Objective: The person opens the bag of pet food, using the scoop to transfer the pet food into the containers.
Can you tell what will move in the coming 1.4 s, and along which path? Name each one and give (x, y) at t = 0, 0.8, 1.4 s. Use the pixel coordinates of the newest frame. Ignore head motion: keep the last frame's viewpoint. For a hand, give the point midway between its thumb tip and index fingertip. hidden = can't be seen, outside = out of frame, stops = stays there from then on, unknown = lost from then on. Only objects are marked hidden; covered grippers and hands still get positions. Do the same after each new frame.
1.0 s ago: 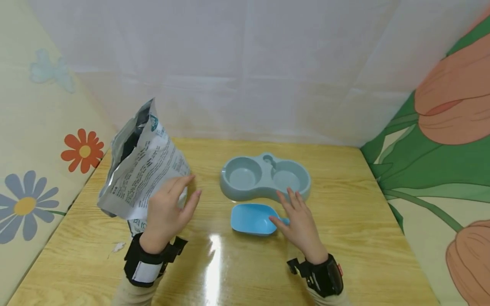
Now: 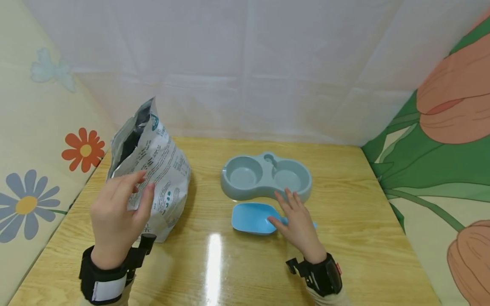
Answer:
left hand: (158, 178) (126, 170) (128, 169)
right hand: (283, 207) (254, 193) (210, 182)

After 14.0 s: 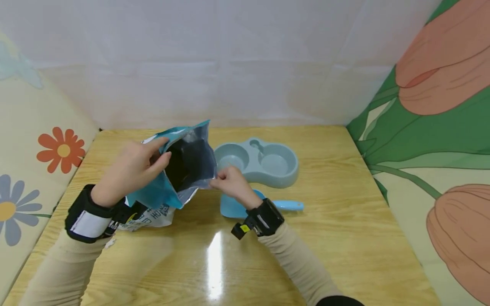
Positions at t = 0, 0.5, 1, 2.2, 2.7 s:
silver and blue pet food bag: (167, 177) (166, 176) (164, 175) (156, 172) (156, 173)
blue plastic scoop: (251, 205) (251, 205) (251, 205) (249, 199) (251, 193)
left hand: (181, 152) (183, 155) (178, 150) (161, 145) (163, 146)
right hand: (227, 186) (233, 184) (279, 196) (285, 210) (289, 206)

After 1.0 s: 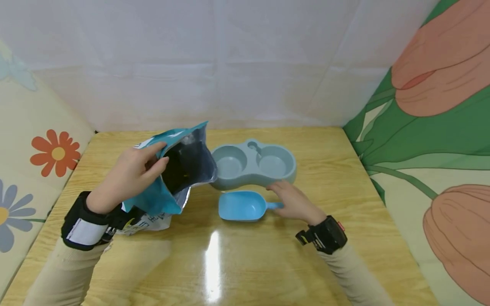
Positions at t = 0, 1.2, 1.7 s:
blue plastic scoop: (250, 206) (249, 201) (252, 196)
left hand: (178, 153) (162, 148) (163, 149)
right hand: (279, 198) (285, 211) (289, 208)

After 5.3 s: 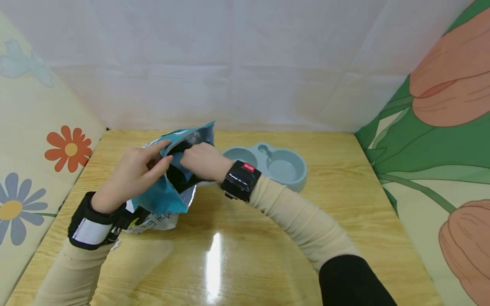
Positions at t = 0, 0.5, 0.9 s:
blue plastic scoop: (178, 162) (181, 175) (179, 177)

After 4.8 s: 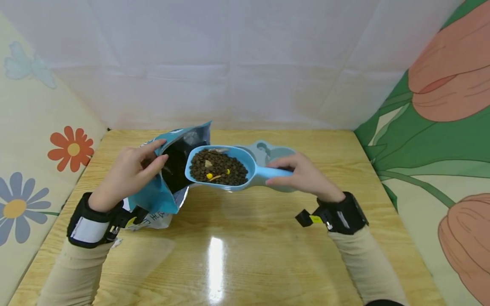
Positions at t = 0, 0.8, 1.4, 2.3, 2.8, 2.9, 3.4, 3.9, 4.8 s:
blue plastic scoop: (230, 168) (264, 175) (268, 172) (248, 160) (249, 158) (250, 157) (254, 152) (255, 156) (266, 162)
right hand: (275, 178) (308, 183) (310, 183) (277, 165) (279, 161) (281, 160) (287, 158) (287, 165) (303, 174)

